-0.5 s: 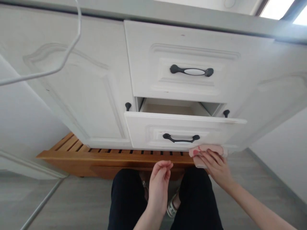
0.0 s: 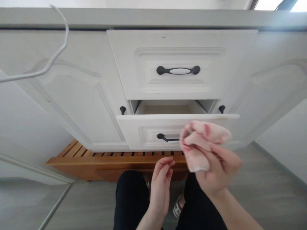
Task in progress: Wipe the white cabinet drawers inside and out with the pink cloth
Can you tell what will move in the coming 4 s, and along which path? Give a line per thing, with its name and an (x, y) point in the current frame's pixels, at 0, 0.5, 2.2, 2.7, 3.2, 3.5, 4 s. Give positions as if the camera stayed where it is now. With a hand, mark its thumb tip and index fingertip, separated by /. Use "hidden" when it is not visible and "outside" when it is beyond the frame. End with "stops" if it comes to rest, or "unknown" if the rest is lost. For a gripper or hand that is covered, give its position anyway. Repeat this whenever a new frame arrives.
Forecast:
pink cloth: (201, 142) hidden (206, 134) (148, 136) (169, 134) (196, 141) hidden
left hand: (167, 164)/(166, 159) (160, 147)/(165, 136) (176, 158)/(180, 154) unknown

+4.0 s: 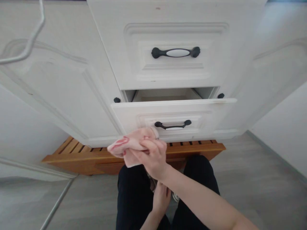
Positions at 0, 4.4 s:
left hand: (167, 190)/(170, 180) (177, 197)/(179, 181)

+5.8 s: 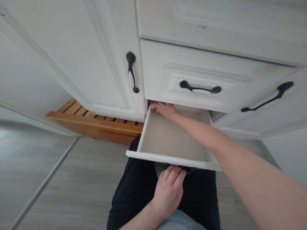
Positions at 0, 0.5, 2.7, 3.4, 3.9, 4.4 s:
pink cloth: (154, 106) (190, 113) hidden (156, 111) (152, 135) (158, 121)
right hand: (159, 108)/(152, 106) (192, 109)/(190, 113) unknown

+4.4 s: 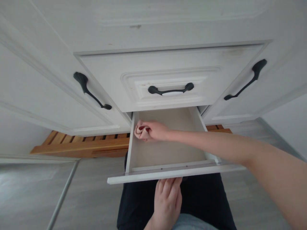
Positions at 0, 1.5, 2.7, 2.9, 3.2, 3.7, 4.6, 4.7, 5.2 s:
pink cloth: (142, 132) hidden (177, 117) (180, 125) (190, 154) (130, 153) (159, 163) (167, 161) (203, 157)

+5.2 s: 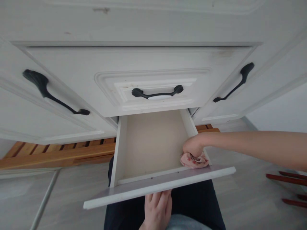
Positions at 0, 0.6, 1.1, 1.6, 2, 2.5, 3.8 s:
pink cloth: (194, 160) (216, 166) (121, 196) (154, 184) (224, 171) (184, 190) (119, 126)
white drawer with black handle: (157, 164) (158, 164) (158, 166) (158, 168) (159, 170) (156, 171) (157, 126)
right hand: (197, 156)/(196, 157) (227, 161)/(222, 170) outside/(114, 194) (154, 205)/(154, 191) (235, 184)/(226, 179) (187, 210)/(182, 205) (128, 138)/(121, 133)

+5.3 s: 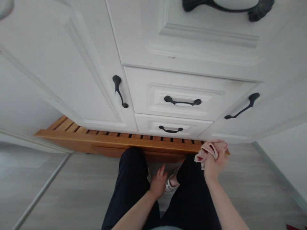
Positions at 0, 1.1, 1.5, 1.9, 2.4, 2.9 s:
pink cloth: (209, 152) (196, 126) (193, 133) (190, 137) (166, 128) (168, 136)
left hand: (162, 184)/(167, 175) (160, 188)/(165, 183) (160, 189)/(164, 184) stops
right hand: (205, 150)/(207, 144) (196, 132)/(193, 130) (190, 137)/(188, 135) (192, 144)/(188, 136) (154, 132)/(152, 129) (167, 138)/(164, 137)

